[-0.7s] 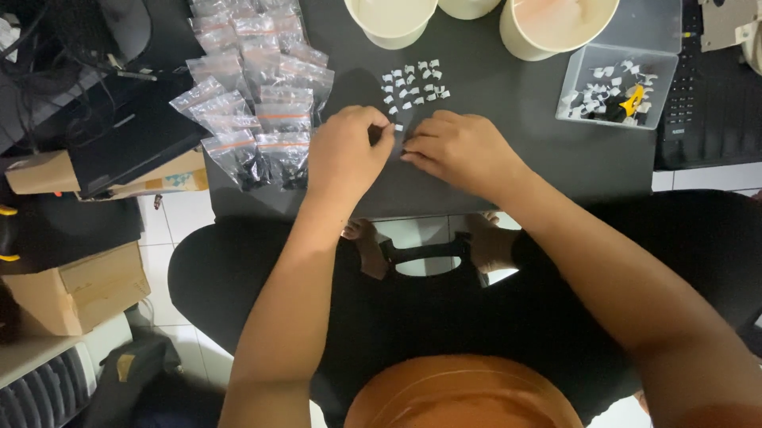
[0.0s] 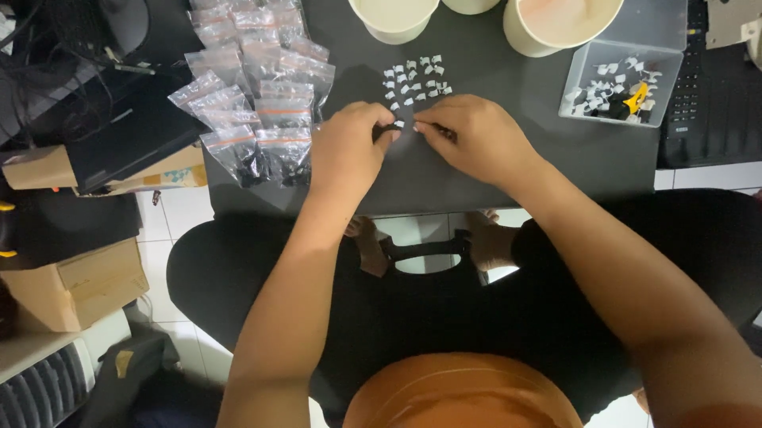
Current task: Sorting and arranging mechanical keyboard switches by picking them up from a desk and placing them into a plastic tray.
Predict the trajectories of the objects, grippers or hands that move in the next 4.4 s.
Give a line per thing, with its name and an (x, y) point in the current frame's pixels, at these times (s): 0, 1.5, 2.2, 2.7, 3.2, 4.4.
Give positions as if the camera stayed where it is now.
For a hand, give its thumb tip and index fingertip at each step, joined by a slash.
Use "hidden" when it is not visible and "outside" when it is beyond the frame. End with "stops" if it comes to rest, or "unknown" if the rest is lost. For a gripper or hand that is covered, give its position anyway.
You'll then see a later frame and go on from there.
right hand: (422, 127)/(418, 121) (422, 134)/(422, 126) (421, 123)/(421, 117) (420, 120)/(418, 113) (441, 136)/(443, 127) (434, 114)/(432, 108)

